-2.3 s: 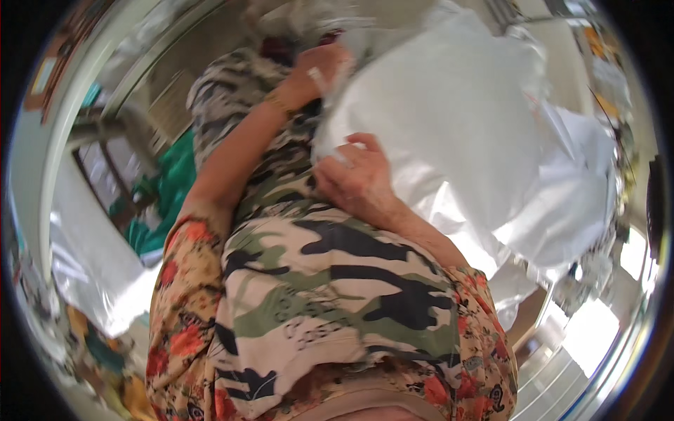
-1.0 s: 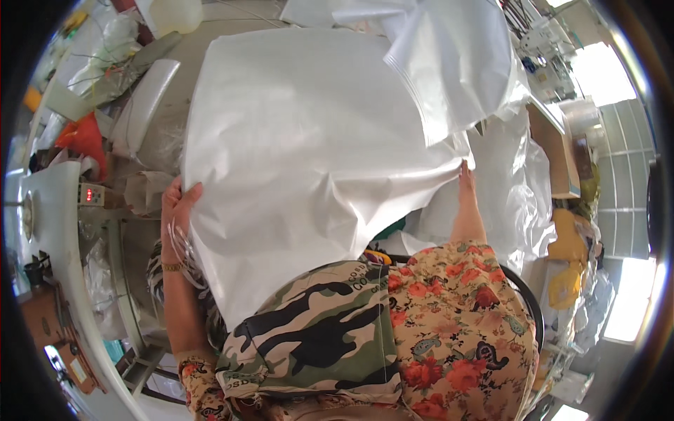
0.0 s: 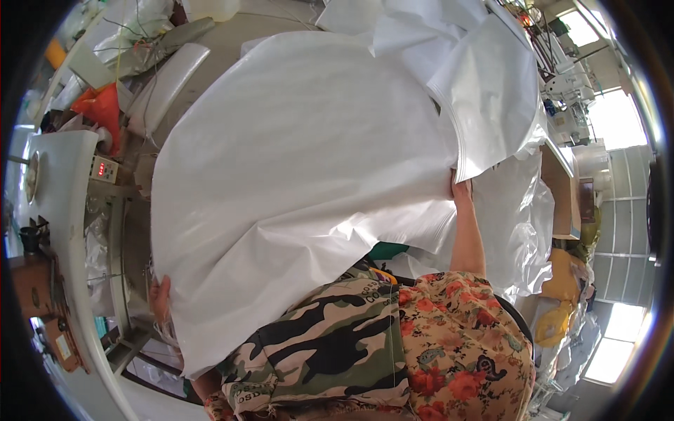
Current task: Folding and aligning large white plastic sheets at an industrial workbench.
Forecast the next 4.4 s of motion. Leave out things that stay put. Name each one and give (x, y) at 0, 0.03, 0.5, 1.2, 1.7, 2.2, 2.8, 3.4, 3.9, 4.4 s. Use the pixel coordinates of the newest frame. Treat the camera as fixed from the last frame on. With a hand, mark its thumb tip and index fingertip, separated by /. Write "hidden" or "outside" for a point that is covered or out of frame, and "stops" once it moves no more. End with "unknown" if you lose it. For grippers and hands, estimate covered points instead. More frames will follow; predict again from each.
stack of large white plastic sheets: (300, 174) (298, 175) (289, 185) (283, 189) (295, 192) (297, 210) (291, 157) (301, 153) (292, 159) (279, 149)
bunch of clear plastic trim strips: (166, 335) (167, 339) (163, 343) (190, 359) (196, 360) (234, 352) (334, 252) (277, 213) (255, 209) (293, 216)
left hand: (166, 290)/(164, 277) (167, 294)/(165, 282) (156, 293)/(156, 283) (173, 301)/(176, 289) (189, 308)/(185, 295) (219, 298)/(224, 281) (307, 197)/(302, 193) (263, 182)/(263, 184) (242, 180)/(242, 181) (285, 194)/(292, 189)
right hand: (448, 169)/(455, 160) (446, 168)/(453, 159) (441, 158)/(457, 154) (387, 78)/(405, 76) (371, 229)/(357, 177) (397, 172)/(379, 162) (374, 189)/(354, 153) (369, 228)/(357, 188) (341, 204)/(326, 194) (338, 191)/(318, 190)

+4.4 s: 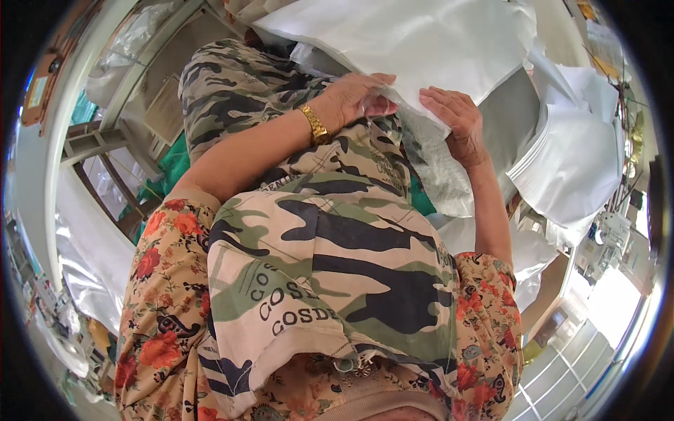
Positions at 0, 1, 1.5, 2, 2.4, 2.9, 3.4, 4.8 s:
stack of large white plastic sheets: (416, 42) (413, 39) (414, 38) (415, 39) (413, 43) (424, 37) (453, 71) (438, 48)
bunch of clear plastic trim strips: (374, 103) (388, 114) (384, 102) (382, 115) (405, 103) (438, 122) (461, 171) (306, 93)
left hand: (386, 79)/(391, 83) (396, 94)/(402, 101) (398, 84)/(408, 93) (407, 88)/(411, 98) (427, 98)/(417, 118) (470, 109)/(452, 137) (504, 156)/(473, 190) (281, 102)/(263, 122)
right hand: (434, 115)/(423, 98) (436, 105)/(429, 87) (435, 105)/(430, 88) (439, 105)/(433, 87) (466, 110)/(467, 101) (539, 106)/(528, 106) (573, 174)/(543, 160) (592, 153)/(563, 150)

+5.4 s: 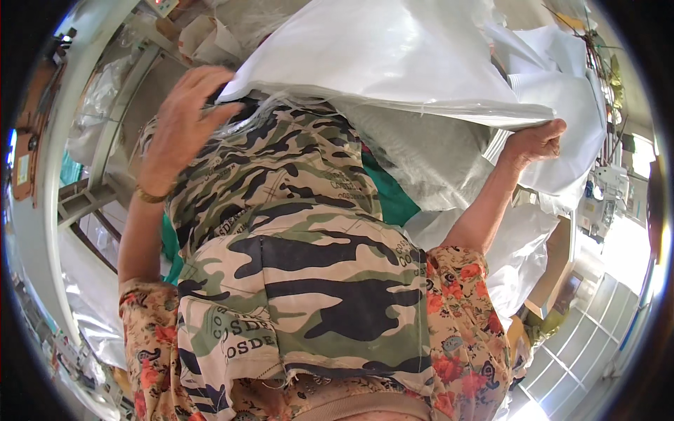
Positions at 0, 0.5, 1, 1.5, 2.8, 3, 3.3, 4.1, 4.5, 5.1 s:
stack of large white plastic sheets: (379, 53) (404, 36) (394, 54) (375, 57) (368, 49) (369, 44) (365, 44) (362, 49) (351, 36) (343, 29)
bunch of clear plastic trim strips: (240, 118) (207, 136) (236, 124) (171, 142) (220, 134) (172, 149) (192, 142) (193, 141) (216, 139) (213, 144)
left hand: (236, 118)/(231, 75) (432, 109)/(414, 96) (247, 108)/(235, 109) (265, 117)/(256, 96) (220, 118)/(212, 108) (252, 115)/(240, 105) (305, 112)/(298, 108) (295, 78)/(280, 94) (342, 63)/(327, 82) (348, 76)/(339, 100)
right hand: (563, 121)/(532, 121) (560, 120)/(529, 124) (559, 119)/(528, 126) (561, 119)/(532, 121) (568, 117)/(542, 114) (568, 116)/(541, 115) (566, 117)/(540, 114) (538, 115)/(523, 124) (387, 101)/(397, 62) (429, 61)/(414, 46)

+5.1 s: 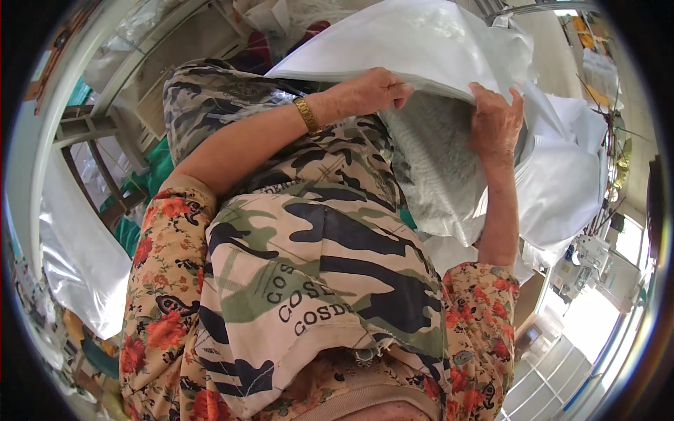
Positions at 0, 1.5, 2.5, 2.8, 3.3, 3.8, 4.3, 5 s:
stack of large white plastic sheets: (421, 47) (392, 61) (416, 60) (418, 57) (423, 57) (416, 47) (393, 47) (401, 91)
bunch of clear plastic trim strips: (247, 105) (46, 237) outside outside outside hidden hidden hidden
left hand: (413, 91)/(395, 108) (61, 239)/(61, 241) outside (280, 60)/(269, 69) (274, 71)/(275, 85) outside unknown
right hand: (481, 103)/(473, 86) (531, 122)/(528, 106) (500, 149)/(496, 130) (500, 151)/(497, 131) (508, 144)/(508, 128) (542, 149)/(543, 137) (488, 149)/(494, 133) (472, 161)/(469, 146)

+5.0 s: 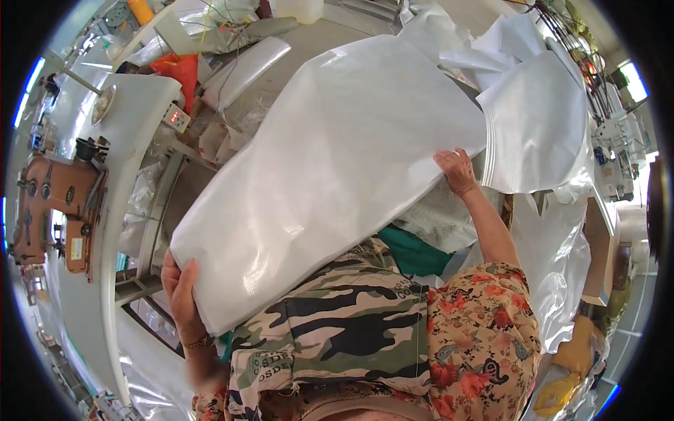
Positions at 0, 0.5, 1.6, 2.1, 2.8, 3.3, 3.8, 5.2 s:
stack of large white plastic sheets: (326, 168) (353, 160) (331, 160) (329, 168) (321, 173) (321, 176) stops
left hand: (186, 263)/(181, 241) (275, 261)/(275, 246) (278, 235)/(274, 236) (305, 231)/(306, 231) (309, 222)/(313, 226) (308, 224)/(312, 226) (309, 231)/(309, 227) (313, 229)/(314, 231)
right hand: (445, 166)/(434, 156) (460, 125)/(455, 116) (340, 225)/(323, 218) (324, 231)/(325, 228) (320, 219)/(325, 225) (318, 219)/(325, 224) (321, 226)/(324, 227) (314, 223)/(316, 218)

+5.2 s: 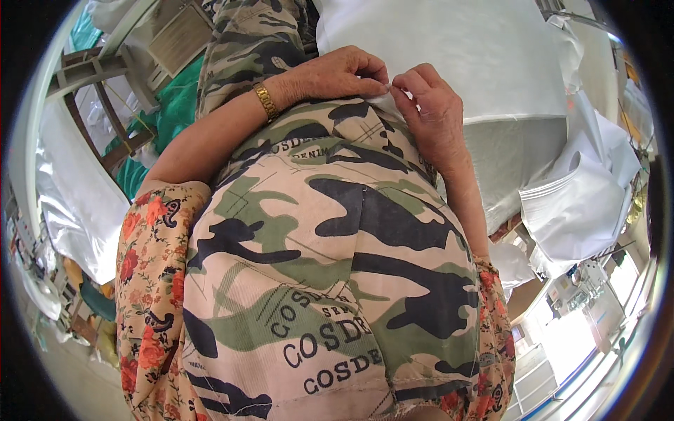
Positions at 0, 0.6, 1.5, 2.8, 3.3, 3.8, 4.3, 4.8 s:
stack of large white plastic sheets: (442, 55) (447, 61) (455, 69) (444, 59) (445, 59) (450, 62) (451, 61) (448, 56)
left hand: (383, 94)/(377, 94) (384, 98)/(383, 93) (376, 89)/(372, 88) (378, 95)/(375, 94) (381, 100)/(379, 97) (390, 113)/(386, 106) (388, 94)/(381, 89) (387, 94)/(381, 89)
right hand: (396, 91)/(401, 87) (400, 89)/(404, 96) (422, 130)/(421, 119) (399, 95)/(401, 93) (394, 98)/(402, 97) (417, 102)/(421, 108) (458, 121)/(460, 120) (418, 112)/(418, 110)

